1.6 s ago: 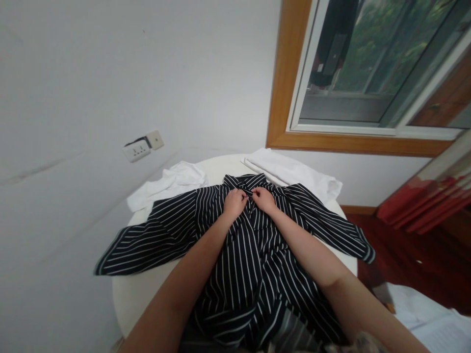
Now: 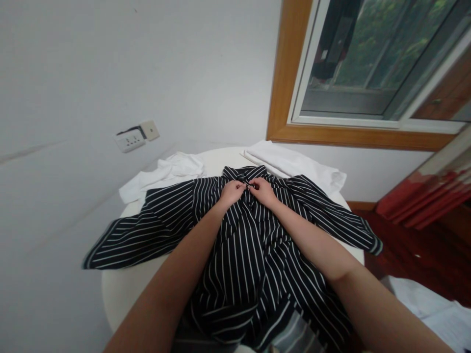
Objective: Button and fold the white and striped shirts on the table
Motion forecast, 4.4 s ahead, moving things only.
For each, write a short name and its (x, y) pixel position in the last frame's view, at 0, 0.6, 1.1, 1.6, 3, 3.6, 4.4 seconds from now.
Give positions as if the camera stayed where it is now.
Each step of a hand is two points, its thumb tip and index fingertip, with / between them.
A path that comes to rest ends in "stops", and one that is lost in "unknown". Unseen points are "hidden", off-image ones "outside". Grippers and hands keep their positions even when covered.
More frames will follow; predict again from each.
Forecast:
left hand: (245, 184)/(246, 189) (243, 186)/(245, 191) (241, 183)/(243, 192) (241, 183)/(241, 191) (241, 187)/(239, 189) (236, 204)/(242, 199) (245, 201)/(242, 201)
right hand: (250, 188)/(247, 186) (247, 186)/(247, 187) (247, 188)/(246, 186) (246, 182)/(247, 187) (253, 198)/(255, 194) (256, 198)/(257, 199) (250, 202)/(255, 200)

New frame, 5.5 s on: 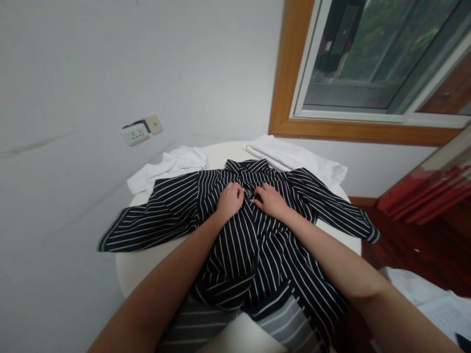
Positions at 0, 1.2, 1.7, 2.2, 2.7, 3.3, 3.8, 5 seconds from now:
left hand: (242, 189)/(242, 193) (243, 196)/(245, 197) (248, 193)/(247, 195) (247, 191)/(248, 194) (246, 191)/(247, 194) (244, 190)/(246, 197) (244, 191)/(243, 198) (242, 203)/(245, 194)
right hand: (253, 200)/(256, 197) (247, 202)/(250, 194) (253, 193)/(251, 191) (253, 194)/(249, 191) (252, 194)/(248, 192) (250, 195)/(248, 193) (250, 191)/(249, 194) (256, 204)/(252, 196)

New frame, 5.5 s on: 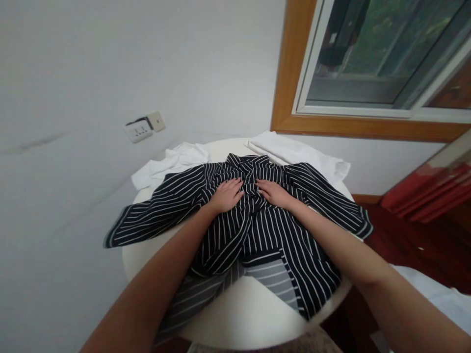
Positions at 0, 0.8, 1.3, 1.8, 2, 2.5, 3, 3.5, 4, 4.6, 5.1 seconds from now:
left hand: (243, 192)/(243, 182) (249, 193)/(249, 194) (253, 197)/(251, 196) (253, 191)/(250, 197) (252, 193)/(249, 197) (251, 194)/(250, 197) (249, 193)/(250, 196) (249, 193)/(250, 195) (251, 191)/(250, 196) (249, 191)/(249, 196) (247, 191)/(247, 196)
right hand: (259, 192)/(253, 186) (254, 193)/(254, 188) (264, 184)/(263, 187) (259, 186)/(259, 189) (256, 188)/(255, 189) (255, 193)/(252, 192) stops

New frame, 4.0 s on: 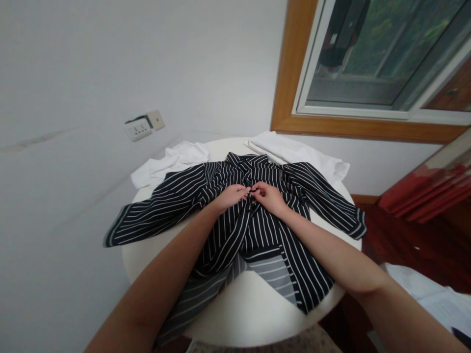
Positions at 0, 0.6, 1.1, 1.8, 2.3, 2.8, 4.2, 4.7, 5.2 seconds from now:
black and white striped shirt: (253, 213) (253, 213) (252, 212) (252, 210) (249, 202) (250, 198) (253, 204) stops
left hand: (251, 190)/(250, 195) (248, 191)/(249, 196) (247, 190)/(247, 195) (246, 190)/(248, 192) (240, 184)/(241, 185) (239, 179)/(240, 177) (251, 199)/(249, 203) (248, 199)/(250, 202) (254, 204)/(253, 203)
right hand: (253, 194)/(251, 192) (253, 195)/(250, 193) (252, 188)/(252, 192) (254, 187)/(253, 194) (253, 208)/(250, 187) (262, 188)/(255, 186) (252, 195)/(254, 191) (260, 189)/(260, 189) (258, 186)/(259, 191)

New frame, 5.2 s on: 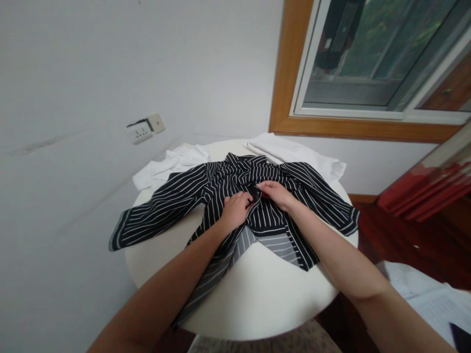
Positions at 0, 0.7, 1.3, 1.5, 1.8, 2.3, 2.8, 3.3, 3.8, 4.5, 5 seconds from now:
left hand: (253, 203)/(253, 202) (255, 206)/(253, 204) (249, 196)/(245, 201) (248, 195)/(245, 198) (248, 194)/(243, 198) (246, 194)/(244, 196) (246, 194)/(245, 198) stops
right hand: (257, 186)/(258, 190) (254, 187)/(254, 189) (252, 191)/(250, 190) (252, 191)/(249, 189) (254, 191)/(250, 190) (251, 196)/(248, 193) (251, 198)/(249, 194) (249, 196)/(247, 195) (249, 196)/(247, 194) (249, 192)/(248, 196) (250, 194)/(250, 199)

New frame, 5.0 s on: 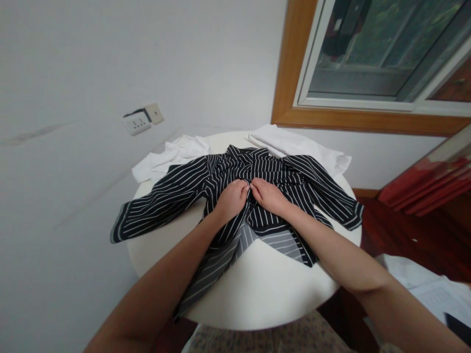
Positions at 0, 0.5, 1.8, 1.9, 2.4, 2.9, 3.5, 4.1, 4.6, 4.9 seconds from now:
black and white striped shirt: (250, 197) (250, 197) (247, 184) (247, 184) (246, 187) (247, 186) (247, 190) stops
left hand: (247, 187)/(248, 193) (250, 187)/(248, 195) (240, 171)/(240, 171) (239, 174)/(240, 169) (240, 190)/(239, 191) (242, 194)/(238, 193) (244, 186)/(241, 194) (243, 190)/(243, 191) stops
right hand: (252, 187)/(252, 192) (252, 184)/(253, 190) (260, 194)/(251, 187) (260, 193)/(251, 187) (245, 194)/(248, 189) (253, 190)/(250, 191) (248, 185)/(249, 190) (253, 182)/(251, 181) (251, 187)/(247, 187) (251, 188)/(247, 188)

